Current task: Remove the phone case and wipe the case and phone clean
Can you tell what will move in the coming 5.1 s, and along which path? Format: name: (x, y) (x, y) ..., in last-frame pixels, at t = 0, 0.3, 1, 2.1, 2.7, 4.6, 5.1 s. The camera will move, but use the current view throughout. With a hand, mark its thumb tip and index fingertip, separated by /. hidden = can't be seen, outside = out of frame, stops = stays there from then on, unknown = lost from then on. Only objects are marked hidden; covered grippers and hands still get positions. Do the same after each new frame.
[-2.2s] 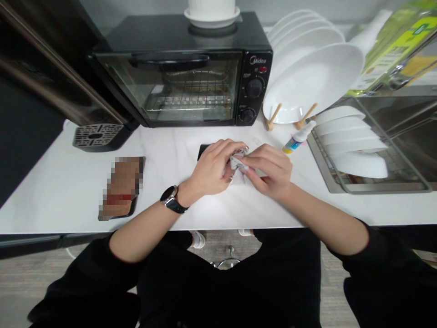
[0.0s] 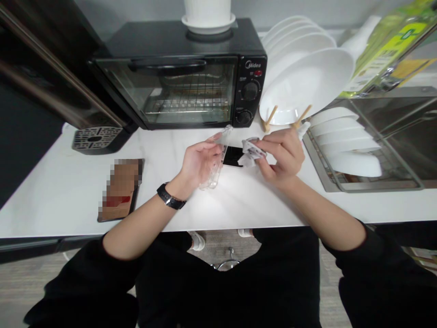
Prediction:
clear phone case: (216, 159) (223, 169) (228, 167) (225, 166) (223, 170) stops
light grey cleaning cloth: (251, 153) (246, 145) (215, 192) (215, 194) (237, 154) (228, 168) (233, 160)
left hand: (218, 145)/(221, 138) (232, 143)/(236, 153) (232, 142)/(237, 151) (232, 143)/(238, 150) (232, 148)/(234, 157) (233, 148)/(236, 155) (234, 148)/(232, 164)
right hand: (256, 155)/(249, 145) (254, 144)/(247, 137) (220, 191)/(214, 191) (217, 192)/(213, 190) (243, 151)/(232, 145) (232, 173)/(223, 166) (238, 162)/(227, 154)

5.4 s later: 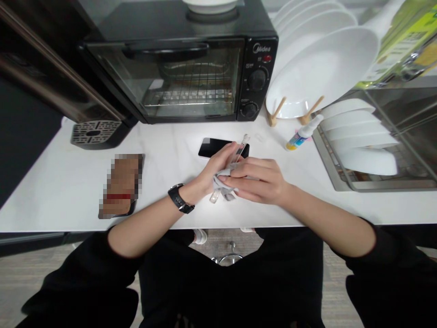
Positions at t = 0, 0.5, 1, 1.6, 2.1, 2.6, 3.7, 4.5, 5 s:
light grey cleaning cloth: (225, 183) (239, 153) (224, 183) (240, 153) (222, 189) (233, 164) (229, 173) (219, 196) (237, 155)
left hand: (237, 143)/(244, 149) (237, 143)/(238, 156) (235, 143)/(242, 147) (238, 145)/(240, 155) (237, 142)/(243, 148) unknown
right hand: (231, 189)/(219, 183) (245, 153)/(235, 145) (231, 187)/(221, 180) (245, 152)/(236, 145) (230, 193)/(218, 185) (240, 167)/(229, 159) (234, 176)/(223, 168) (228, 198)/(216, 191) (243, 157)/(233, 149)

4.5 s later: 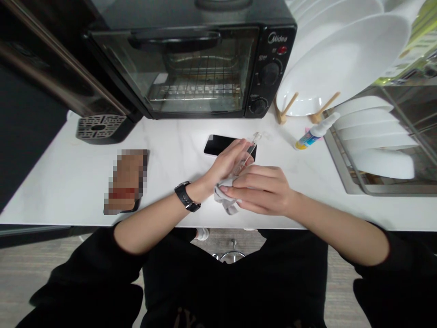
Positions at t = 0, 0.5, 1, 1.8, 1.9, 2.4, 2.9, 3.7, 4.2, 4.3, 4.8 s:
light grey cleaning cloth: (226, 196) (246, 154) (230, 184) (254, 150) (263, 153) (282, 145) (257, 164) (263, 150) (259, 166) (257, 169) (266, 152)
left hand: (247, 138)/(253, 146) (247, 141)/(250, 149) (247, 140)/(250, 148) (260, 147)/(259, 163) (262, 163)/(265, 155) (263, 176)/(265, 153) (255, 168)/(264, 143) (251, 167)/(261, 144) (254, 167)/(262, 145) (258, 169)/(262, 146) (252, 165)/(261, 144)
right hand: (235, 199)/(223, 191) (252, 156)/(243, 148) (237, 186)/(226, 180) (260, 153)/(252, 143) (267, 157)/(262, 144) (281, 148)/(280, 134) (257, 176)/(252, 163) (266, 151)/(263, 150) (258, 170)/(256, 165) (258, 173)/(255, 167) (265, 148)/(265, 149)

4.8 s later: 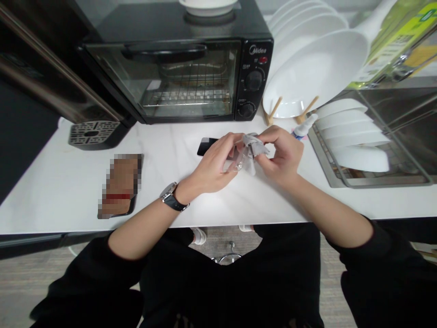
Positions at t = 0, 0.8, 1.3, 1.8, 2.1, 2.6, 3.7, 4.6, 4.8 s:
light grey cleaning cloth: (253, 150) (246, 164) (251, 157) (257, 147) (244, 164) (246, 165) (237, 174) (240, 165) (241, 164)
left hand: (242, 164)/(249, 144) (245, 167)/(250, 146) (245, 167)/(251, 143) (243, 162)/(249, 144) (242, 166)/(248, 146) (242, 167)/(248, 149) (252, 172)/(248, 150) (245, 168)/(248, 147) (246, 168)/(248, 146)
right hand: (252, 147)/(252, 148) (249, 168)/(245, 165) (245, 163)/(249, 155) (256, 149)/(254, 145) (244, 167)/(245, 166) (247, 171)/(246, 167) (242, 175)/(242, 173) (245, 166)/(246, 165) (246, 163)/(247, 163)

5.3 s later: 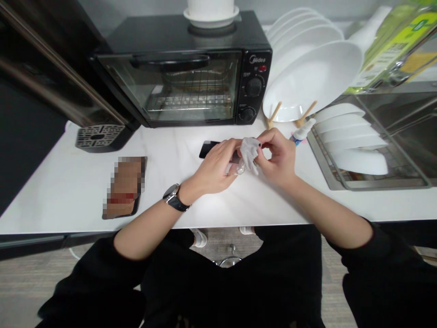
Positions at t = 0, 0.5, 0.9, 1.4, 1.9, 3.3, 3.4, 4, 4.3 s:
clear phone case: (235, 162) (233, 161) (236, 161) (232, 161) (237, 162) (231, 160) (231, 161) (234, 151) (222, 180)
light grey cleaning cloth: (250, 153) (240, 176) (252, 153) (241, 172) (252, 151) (240, 167) (239, 168) (253, 147) (256, 141)
left hand: (240, 166)/(245, 152) (249, 172)/(248, 153) (241, 165)/(245, 153) (248, 172)/(249, 153) (244, 164)/(245, 154) (241, 167)/(246, 150) (246, 170)/(246, 152) (241, 156)/(246, 143) (240, 164)/(237, 160)
right hand: (251, 148)/(254, 151) (244, 176)/(244, 175) (250, 148)/(254, 151) (245, 174)/(245, 174) (253, 146)/(254, 149) (244, 166)/(245, 164) (244, 170)/(244, 168) (254, 139)/(256, 140) (263, 133)/(259, 134)

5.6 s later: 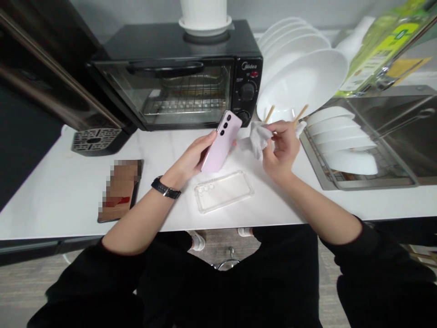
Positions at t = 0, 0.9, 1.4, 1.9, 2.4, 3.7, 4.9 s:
light grey cleaning cloth: (259, 138) (223, 138) (217, 163) (227, 130) (224, 134) (224, 138) (224, 140)
pink smartphone with black screen: (222, 143) (217, 143) (214, 142) (228, 159) hidden hidden (226, 153)
right hand: (266, 137)/(260, 133) (225, 165)/(215, 137) (225, 179)/(213, 174) (238, 150)/(230, 133) (229, 165)/(215, 142) (230, 164)/(213, 150) (232, 164)/(215, 155)

